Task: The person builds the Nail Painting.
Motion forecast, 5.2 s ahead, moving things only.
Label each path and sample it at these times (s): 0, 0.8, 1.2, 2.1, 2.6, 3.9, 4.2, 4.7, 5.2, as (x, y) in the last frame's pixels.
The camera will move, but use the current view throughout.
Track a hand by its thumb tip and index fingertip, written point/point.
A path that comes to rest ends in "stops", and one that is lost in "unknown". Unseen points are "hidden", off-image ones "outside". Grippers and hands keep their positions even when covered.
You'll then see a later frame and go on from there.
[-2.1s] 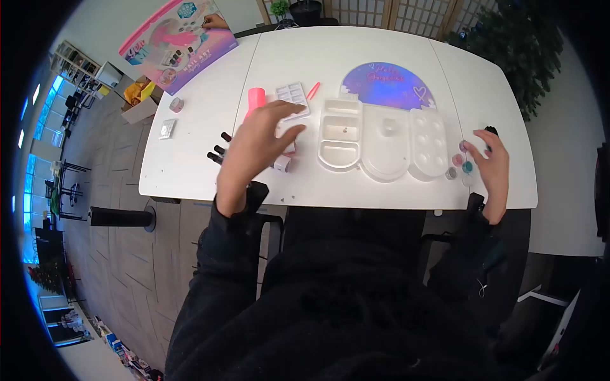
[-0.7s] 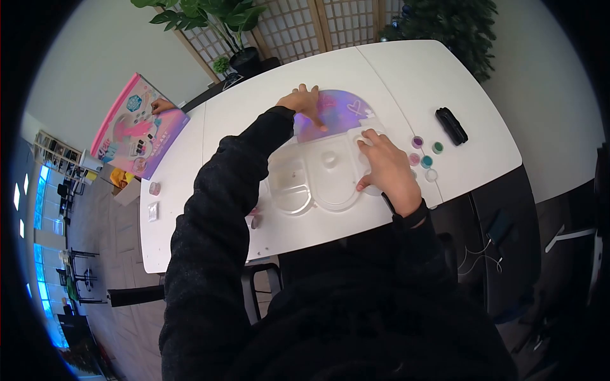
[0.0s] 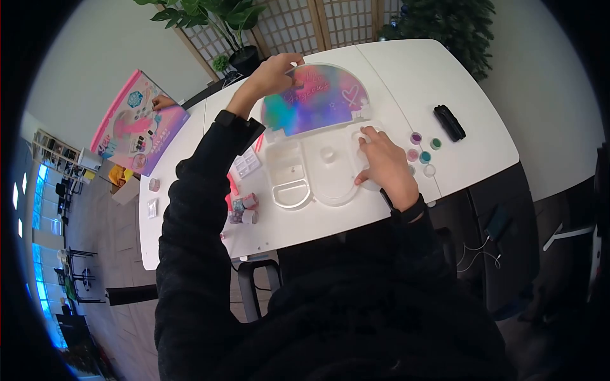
holographic semicircular backdrop panel: (315, 98) (320, 116) (314, 110) stops
pink practice hand: (233, 187) (233, 187) (233, 187) (210, 167) (322, 174) (324, 157) (325, 157) (329, 153) (329, 153)
left hand: (297, 80)/(298, 66) (308, 105)/(328, 76) (227, 139)/(217, 120) (206, 130)/(196, 114) (325, 128)/(312, 112) (321, 137)/(313, 124) (318, 141)/(313, 132) (251, 141)/(240, 133) (246, 167)/(235, 139)
right hand: (362, 182)/(361, 144) (360, 177)/(361, 143) (360, 176)/(360, 139) (360, 176)/(361, 138) (325, 156)/(326, 136) (338, 156)/(332, 146) (340, 161)/(335, 144) (345, 158)/(348, 130) (353, 171)/(363, 135)

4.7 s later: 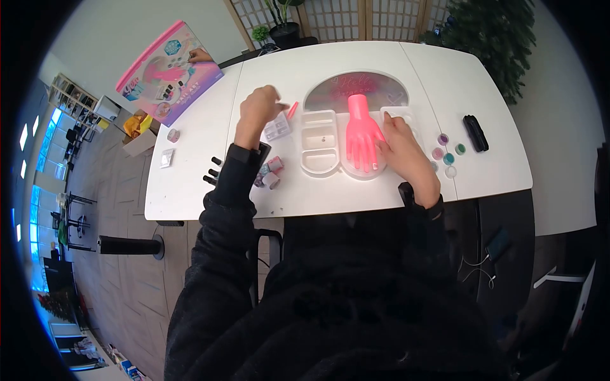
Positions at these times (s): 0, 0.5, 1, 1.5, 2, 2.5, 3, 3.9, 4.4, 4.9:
clear case of nail tips: (276, 127) (277, 120) (308, 104) (314, 106) stops
small pink nail tool: (293, 110) (293, 110) hidden hidden hidden hidden (285, 112) (320, 120) hidden hidden
left hand: (286, 106)/(276, 97) (274, 132)/(269, 103) (297, 99)/(293, 84) (301, 88)/(295, 81) (294, 113)/(284, 108) (302, 106)/(308, 96) (279, 114)/(277, 108) (307, 125)/(310, 117) (312, 139)/(320, 120) (299, 96)/(294, 79)
right hand: (377, 140)/(384, 115) (382, 155)/(396, 124) (383, 153)/(397, 128) (385, 154)/(396, 130) (388, 151)/(396, 128) (387, 153)/(394, 129) stops

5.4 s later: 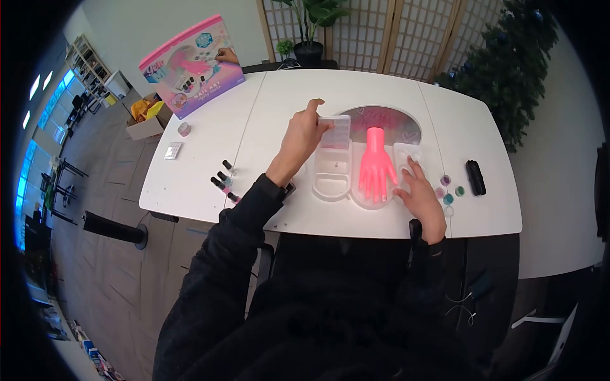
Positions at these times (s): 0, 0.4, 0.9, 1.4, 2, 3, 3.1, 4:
small jar of purple beads: hidden hidden (265, 190) (265, 190) (265, 190) hidden hidden (318, 160)
left hand: (330, 124)/(321, 104) (324, 118)/(324, 101) (277, 126)/(278, 114) (277, 153)/(281, 145) (285, 169)/(288, 160) (281, 200)/(279, 173) (279, 199)/(278, 172) (326, 164)/(327, 158)
right hand: (396, 190)/(404, 168) (396, 190)/(404, 168) (396, 188)/(403, 168) (397, 181)/(402, 159) (393, 173)/(389, 155) (395, 171)/(391, 156) (395, 171)/(391, 156) (395, 176)/(391, 155)

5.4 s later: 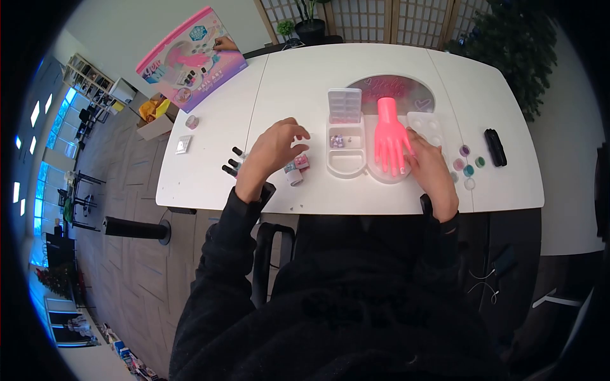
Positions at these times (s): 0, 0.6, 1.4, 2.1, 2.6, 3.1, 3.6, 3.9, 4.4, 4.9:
small jar of pink beads: (302, 162) (322, 131) (354, 140) (354, 140) (354, 140) (354, 140) hidden hidden hidden hidden
small jar of teal beads: (293, 173) (293, 173) (292, 171) (341, 137) (332, 126) (341, 136) (341, 134) (345, 135) (345, 141) (343, 142)
left hand: (303, 146)/(305, 137) (327, 134)/(324, 121) (293, 173)/(292, 155) (348, 151)/(346, 126) (330, 129)/(339, 114) (335, 141)/(340, 129) (338, 136)/(344, 125) (339, 134)/(344, 127) (341, 137)/(349, 131) (340, 139)/(345, 136)

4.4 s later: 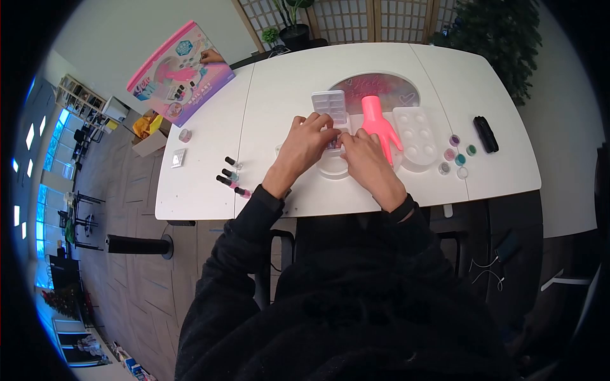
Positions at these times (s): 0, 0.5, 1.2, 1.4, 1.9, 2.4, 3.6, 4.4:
left hand: (329, 138)/(336, 131) (328, 140)/(332, 137) (324, 138)/(329, 136) (324, 138)/(327, 135) (324, 139)/(326, 135) (323, 140)/(333, 133) (321, 144)/(332, 133) (320, 142)/(324, 141)

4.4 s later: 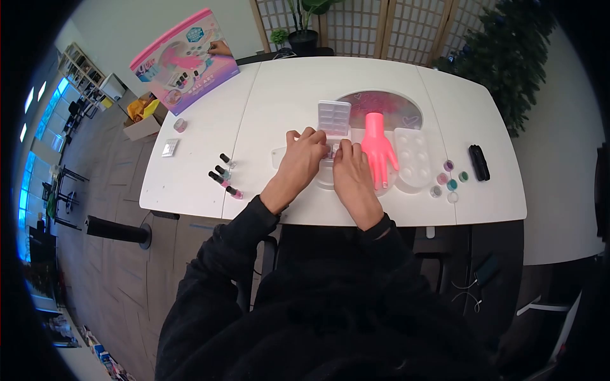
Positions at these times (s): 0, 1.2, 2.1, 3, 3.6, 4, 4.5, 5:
clear plastic compartment lid: (278, 157) (278, 157) (292, 156) (291, 159) (310, 146) (321, 149) (317, 157) (338, 155)
left hand: (319, 152)/(323, 152) (316, 165)/(323, 152) (276, 169)/(279, 153) (286, 168)/(279, 149) (311, 158)/(312, 121) (317, 160)/(321, 126) (307, 167)/(313, 134) (329, 168)/(338, 146)
right hand: (338, 157)/(340, 153) (342, 163)/(341, 151) (374, 172)/(363, 149) (338, 172)/(331, 157) (342, 174)/(331, 161) (344, 177)/(334, 160) (338, 179)/(333, 164) (359, 184)/(348, 167)

